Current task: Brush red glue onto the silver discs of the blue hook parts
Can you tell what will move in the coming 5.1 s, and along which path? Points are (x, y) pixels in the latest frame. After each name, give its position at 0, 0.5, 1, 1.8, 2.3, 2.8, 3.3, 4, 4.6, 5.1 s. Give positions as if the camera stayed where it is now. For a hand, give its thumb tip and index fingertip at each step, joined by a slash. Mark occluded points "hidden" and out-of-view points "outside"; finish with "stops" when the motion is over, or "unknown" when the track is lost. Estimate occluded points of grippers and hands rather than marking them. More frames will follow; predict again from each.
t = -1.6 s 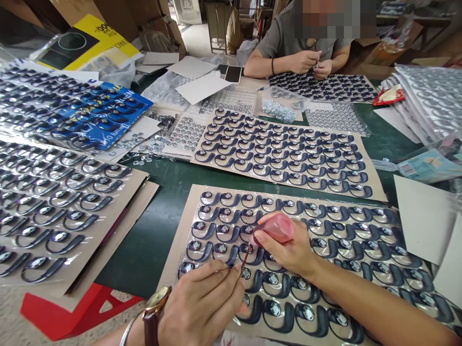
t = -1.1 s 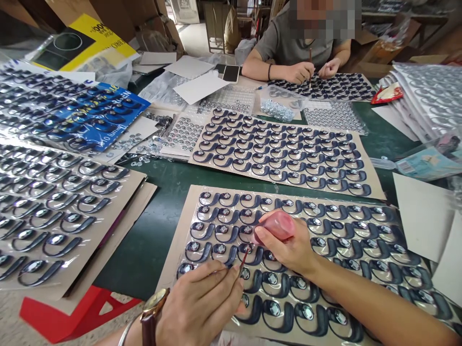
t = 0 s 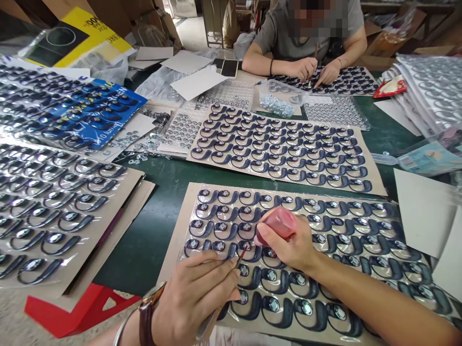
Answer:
red glue squeeze bottle: (276, 225) (274, 233) (273, 229) (269, 256) (274, 249) (275, 249) (276, 251) (273, 262) (274, 260) (273, 295)
thin metal applicator tool: (238, 262) (216, 253) (232, 279) (237, 298) (238, 295) (238, 294) (234, 296) (215, 303) (225, 320) (233, 338)
left hand: (231, 292)/(243, 281) (221, 253)/(232, 255) (224, 309)/(237, 294) outside/(243, 323) outside/(242, 323) (237, 344)/(241, 321) (229, 340)/(239, 316) (215, 308)/(231, 302) outside/(233, 337) outside
right hand: (260, 230)/(261, 227) (256, 241)/(260, 235) (260, 246)/(262, 237) (252, 266)/(253, 252) (257, 256)/(259, 247) (258, 255)/(260, 249) (260, 258)/(261, 253) (255, 270)/(260, 264) (265, 292)/(272, 272) (256, 306)/(257, 290)

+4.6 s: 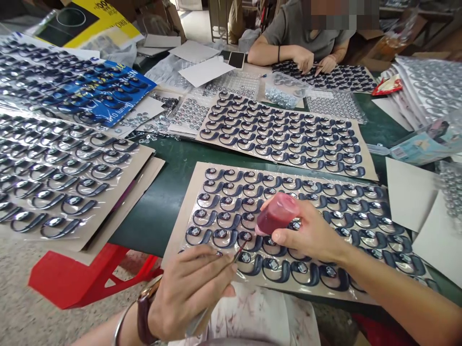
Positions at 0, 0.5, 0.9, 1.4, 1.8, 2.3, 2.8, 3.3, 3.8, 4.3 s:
red glue squeeze bottle: (276, 214) (274, 245) (274, 247) (277, 241) (280, 240) (281, 241) (279, 246) (306, 240) (320, 250) (313, 250)
thin metal applicator tool: (232, 261) (238, 279) (238, 280) (239, 279) (239, 279) (239, 278) (227, 284) (217, 287) (270, 285) (274, 282)
left hand: (228, 286)/(240, 272) (236, 323)/(239, 301) (236, 324)/(241, 301) (236, 322)/(241, 301) (235, 322)/(241, 303) (233, 320)/(242, 301) (220, 298)/(237, 289) (218, 284)/(234, 283) (273, 331)/(271, 304) (282, 331)/(275, 304)
right hand: (268, 236)/(273, 226) (259, 254)/(260, 241) (258, 255)/(261, 243) (260, 248)/(263, 241) (263, 246)/(265, 238) (264, 246)/(265, 239) (262, 253)/(267, 248) (297, 268)/(284, 237) (303, 255)/(304, 242) (294, 260)/(295, 241)

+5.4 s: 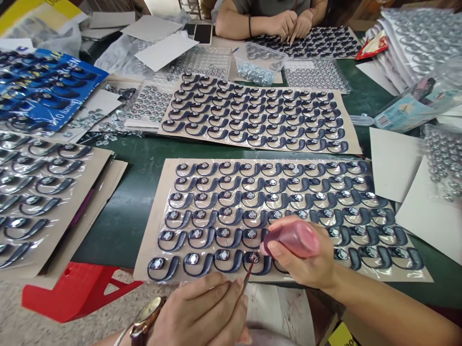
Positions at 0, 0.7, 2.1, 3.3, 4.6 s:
red glue squeeze bottle: (291, 239) (294, 239) (302, 264) (274, 213) (280, 206)
thin metal applicator tool: (246, 280) (245, 279) (216, 279) (244, 249) (244, 247)
left hand: (246, 332)/(245, 303) (246, 327)/(248, 301) (220, 278)/(238, 276) (246, 292)/(246, 272) (245, 285)/(246, 266)
right hand: (269, 245)/(271, 232) (274, 242)/(274, 236) (284, 277)/(282, 244) (259, 222)/(260, 207) (262, 211)/(267, 209)

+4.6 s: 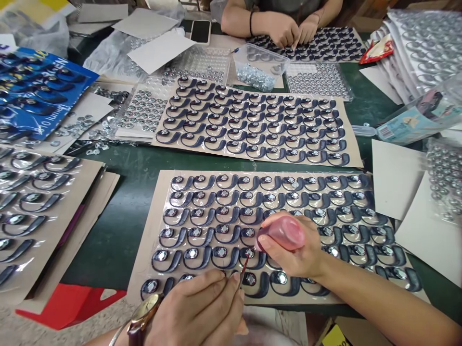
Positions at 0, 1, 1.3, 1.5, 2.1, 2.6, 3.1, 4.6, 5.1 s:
red glue squeeze bottle: (281, 234) (281, 239) (279, 246) (279, 247) (280, 238) (290, 223) (292, 212) (442, 144) (379, 152)
thin metal applicator tool: (242, 274) (226, 280) (212, 277) (211, 277) (231, 278) (225, 270) (221, 245) hidden hidden
left hand: (243, 320)/(244, 298) (221, 293)/(241, 283) (217, 274)/(234, 270) (216, 274)/(233, 269) (223, 302)/(239, 288) (214, 288)/(231, 276) (215, 247)/(229, 248) unknown
right hand: (262, 238)/(266, 235) (262, 245)/(267, 241) (258, 256)/(266, 242) (259, 257)/(265, 241) (260, 246)/(261, 229) (275, 228)/(273, 216) (285, 209)/(280, 206) outside/(407, 145) (404, 155)/(388, 148)

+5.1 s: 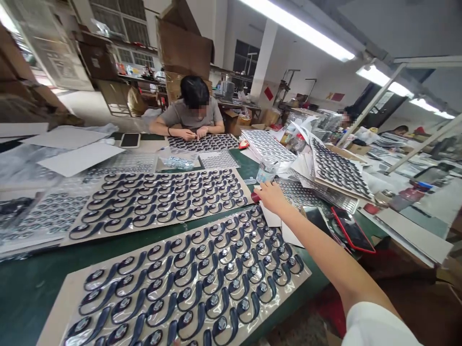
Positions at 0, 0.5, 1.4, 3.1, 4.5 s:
red glue squeeze bottle: (257, 196) (220, 208) (114, 244) stops
cardboard sheet of blue hook parts: (170, 199) (170, 199) (191, 197) (188, 191) (188, 191)
red cloth: hidden hidden (150, 225) (190, 225) (202, 288)
right hand: (262, 196)/(256, 194) (137, 239)/(131, 240) (166, 218)/(168, 209) (188, 213)/(185, 215) (205, 290)/(196, 298)

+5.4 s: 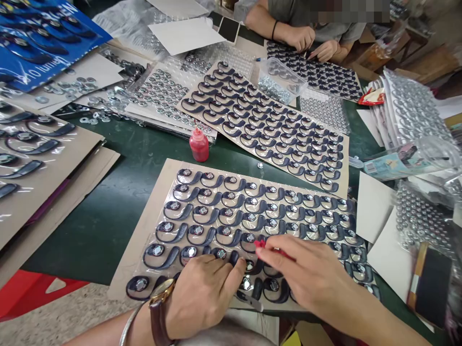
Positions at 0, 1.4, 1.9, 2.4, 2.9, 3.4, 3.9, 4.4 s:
thin metal applicator tool: (248, 300) (249, 310) (248, 309) (248, 307) (248, 307) (245, 302) (243, 299) (243, 294)
red cloth: (271, 250) (254, 250) (252, 249) (253, 250) (258, 249) (260, 243) (266, 235) (271, 228)
left hand: (234, 277)/(246, 264) (235, 286)/(245, 268) (233, 287)/(243, 270) (233, 284)/(243, 268) (234, 284)/(243, 268) (231, 281)/(242, 267) (232, 276)/(245, 264) (231, 274)/(244, 264)
right hand: (286, 264)/(258, 253) (254, 254)/(248, 249) (256, 250)/(250, 249) (258, 252)/(252, 251) (256, 254)/(248, 249) (260, 257)/(247, 232) (271, 254)/(267, 252) (273, 245)/(261, 235)

